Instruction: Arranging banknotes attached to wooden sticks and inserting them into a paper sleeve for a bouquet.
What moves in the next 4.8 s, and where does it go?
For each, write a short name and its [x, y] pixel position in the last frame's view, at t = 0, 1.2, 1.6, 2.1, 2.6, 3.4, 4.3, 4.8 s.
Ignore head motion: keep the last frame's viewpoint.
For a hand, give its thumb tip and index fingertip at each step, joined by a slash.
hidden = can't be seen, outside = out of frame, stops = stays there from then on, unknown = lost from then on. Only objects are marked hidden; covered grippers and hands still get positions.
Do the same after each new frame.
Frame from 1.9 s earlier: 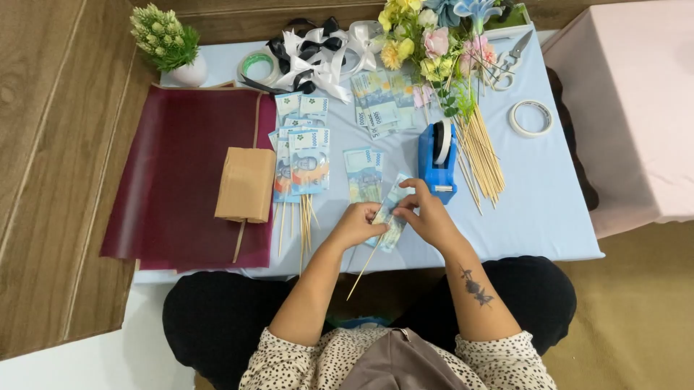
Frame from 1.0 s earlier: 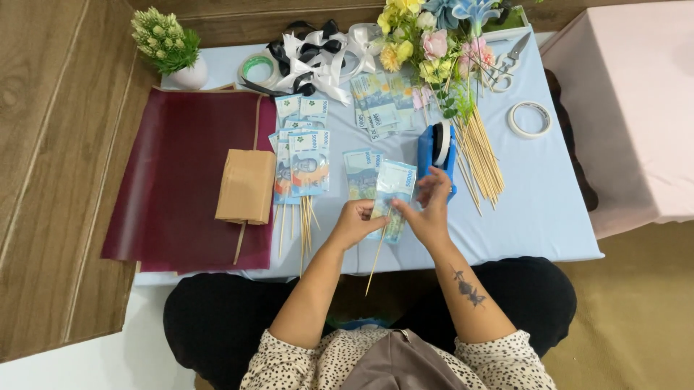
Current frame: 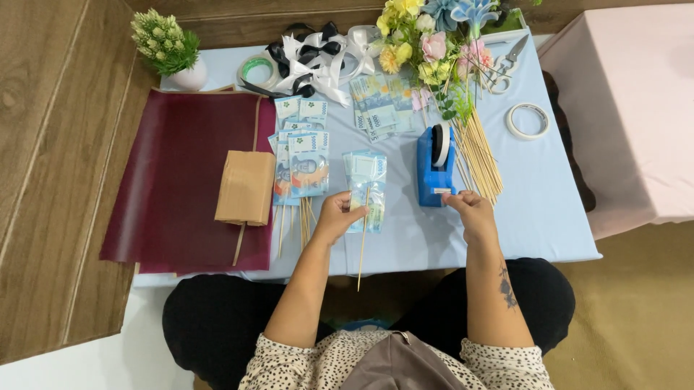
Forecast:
blue banknote on a wooden stick: [368, 194] [380, 193] [385, 194] [375, 191] [355, 187] [325, 170] [301, 171] [302, 169]
left hand: [363, 209]/[361, 205] [377, 211]/[374, 207] [381, 213]/[377, 213] [383, 204]/[379, 200] [365, 199]/[356, 193] [330, 192]/[306, 174] [314, 197]/[305, 188] [337, 190]/[331, 187]
right hand: [444, 197]/[450, 203] [382, 232]/[375, 197] [384, 231]/[380, 203] [373, 224]/[397, 189] [375, 244]/[380, 241] [368, 233]/[370, 229] [412, 203]/[412, 201] [496, 188]/[497, 182]

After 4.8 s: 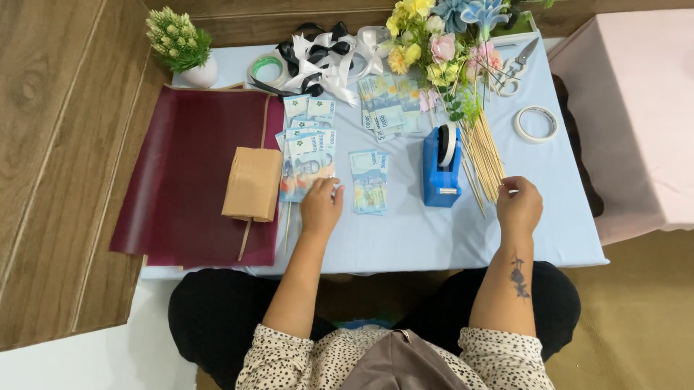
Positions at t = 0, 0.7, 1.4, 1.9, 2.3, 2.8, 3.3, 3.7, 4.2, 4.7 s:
blue banknote in clear sleeve: [369, 183] [369, 183] [363, 180] [365, 179] [361, 175] [351, 173] [375, 178] [368, 176] [374, 177] [380, 174]
wooden stick: hidden hidden [479, 206] [375, 213] [372, 215] [371, 225] [382, 233] [378, 228] [380, 225] [384, 222]
left hand: [344, 188]/[338, 184] [369, 198]/[351, 180] [364, 190]/[358, 188] [368, 190]/[348, 171] [373, 190]/[347, 163] [357, 184]/[329, 168] [372, 191]/[359, 168] [371, 192]/[348, 168] [384, 196]/[375, 179] [387, 190]/[378, 181]
right hand: [503, 190]/[505, 184] [481, 199]/[483, 193] [478, 204]/[479, 196] [383, 248]/[383, 240] [377, 252]/[375, 242] [375, 232]/[365, 230] [376, 226]/[379, 219] [375, 240]/[376, 236] [375, 236]/[377, 235] [379, 232]/[380, 230]

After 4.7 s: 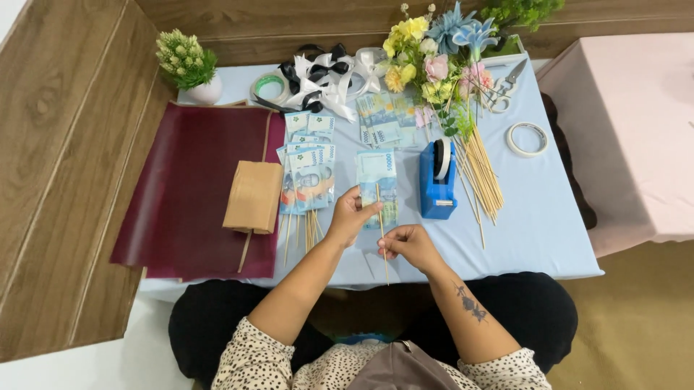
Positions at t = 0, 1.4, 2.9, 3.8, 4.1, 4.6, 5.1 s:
blue banknote in clear sleeve: [378, 187] [370, 184] [390, 206] [380, 197] [377, 194] stops
wooden stick: [383, 234] [371, 229] [372, 254] [374, 242] stops
left hand: [385, 203]/[377, 195] [374, 198]/[367, 194] [390, 223]/[371, 226] [384, 211]/[379, 208] [380, 209]/[377, 205] [379, 205]/[375, 200] [371, 207]/[366, 205]
right hand: [378, 244]/[379, 242] [444, 208]/[449, 210] [396, 210]/[394, 178] [449, 192]/[452, 193] [437, 190]/[443, 194] [440, 208]/[445, 210] [440, 212]/[446, 215]

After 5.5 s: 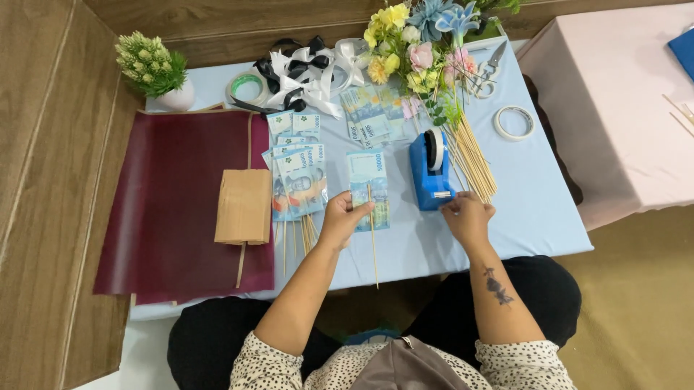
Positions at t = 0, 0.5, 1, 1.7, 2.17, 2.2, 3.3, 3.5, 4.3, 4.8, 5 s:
blue banknote in clear sleeve: [370, 191] [376, 196] [381, 201] [379, 197] [329, 173] [323, 168] [300, 185] stops
wooden stick: [373, 236] [376, 243] [377, 252] [382, 242] [322, 228] [315, 236] hidden hidden hidden hidden hidden
blue banknote in clear sleeve: [364, 193] [364, 193] [364, 193] [364, 193] [364, 193] [364, 193] [364, 193] [366, 198] [366, 181] [362, 178] [372, 181]
wooden stick: hidden hidden hidden hidden hidden hidden hidden hidden [458, 192] [441, 191] [406, 212]
left hand: [370, 205]/[366, 203] [377, 209]/[373, 209] [384, 216]/[382, 215] [384, 207]/[379, 208] [336, 189]/[319, 176] [327, 184]/[310, 172] [364, 213]/[343, 207] [358, 215]/[341, 198] [363, 201]/[346, 177] [363, 199]/[346, 175] [372, 198]/[360, 171]
right hand: [441, 208]/[446, 209] [386, 225]/[379, 223] [386, 240]/[377, 217] [383, 222]/[404, 198] [416, 200]/[429, 187] [422, 197]/[434, 185] [467, 197]/[468, 193] [469, 201]/[471, 197] [466, 190]/[453, 172] [442, 188]/[440, 187] [397, 209]/[396, 204]

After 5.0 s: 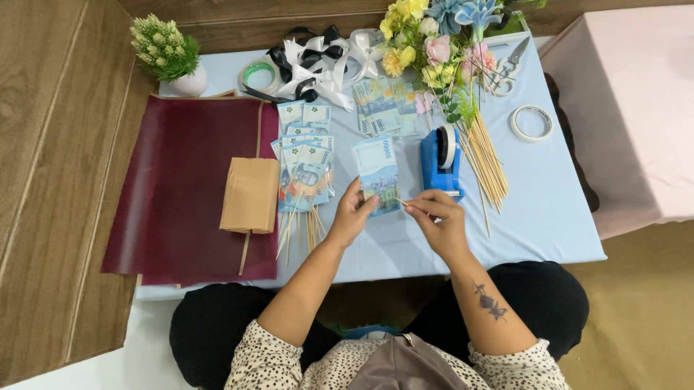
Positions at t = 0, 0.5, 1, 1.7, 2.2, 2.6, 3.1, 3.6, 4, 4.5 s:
blue banknote in clear sleeve: [378, 177] [384, 187] [359, 171] [363, 174] [367, 178] [365, 175] [361, 175] [363, 177] [376, 185] [397, 200]
wooden stick: [413, 209] [397, 238] [379, 216] [376, 219] [377, 224] [377, 225] [375, 221] [377, 222] [381, 232] [387, 247]
left hand: [379, 193]/[369, 165] [388, 200]/[380, 184] [375, 189]/[365, 186] [376, 193]/[366, 188] [372, 202]/[364, 192] [378, 201]/[365, 192] [374, 199]/[357, 194] [381, 198]/[365, 189] [388, 206]/[379, 193] [402, 221]/[400, 208]
right hand: [404, 206]/[404, 201] [389, 217]/[410, 214] [380, 233]/[378, 229] [380, 235]/[380, 230] [451, 182]/[454, 183] [450, 185]/[452, 184] [454, 198]/[462, 202] [446, 200]/[455, 198] [452, 206]/[455, 209] [417, 204]/[415, 188]

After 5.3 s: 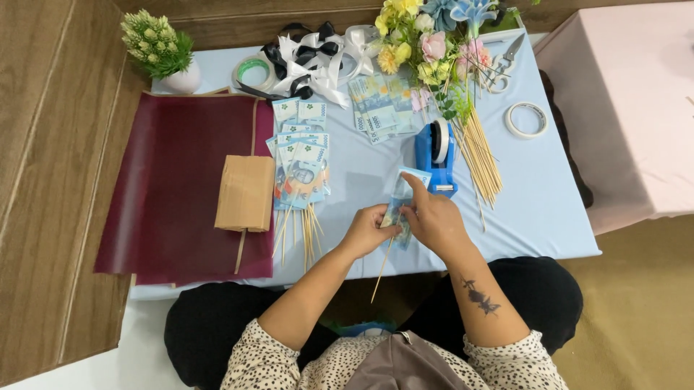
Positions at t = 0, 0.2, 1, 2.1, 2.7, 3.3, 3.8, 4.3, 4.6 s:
blue banknote in clear sleeve: [402, 206] [400, 201] [382, 189] [372, 183] [381, 191] [387, 196] [367, 186] [364, 171] [367, 168]
wooden stick: [387, 256] [392, 254] [383, 238] [382, 233] [386, 237] [391, 242] [384, 231] [378, 215] [380, 213]
left hand: [403, 228]/[403, 216] [406, 222]/[403, 210] [392, 208]/[384, 199] [384, 203]/[375, 199] [388, 210]/[382, 205] [394, 216]/[388, 210] [377, 202]/[371, 198] [342, 183]/[330, 175] [310, 213]/[290, 218]
right hand: [404, 212]/[408, 174] [403, 202]/[437, 166] [446, 177]/[453, 180] [448, 205]/[452, 207] [393, 235]/[383, 194] [392, 233]/[386, 197] [385, 232]/[406, 214] [379, 231]/[380, 226] [380, 222]/[379, 218]

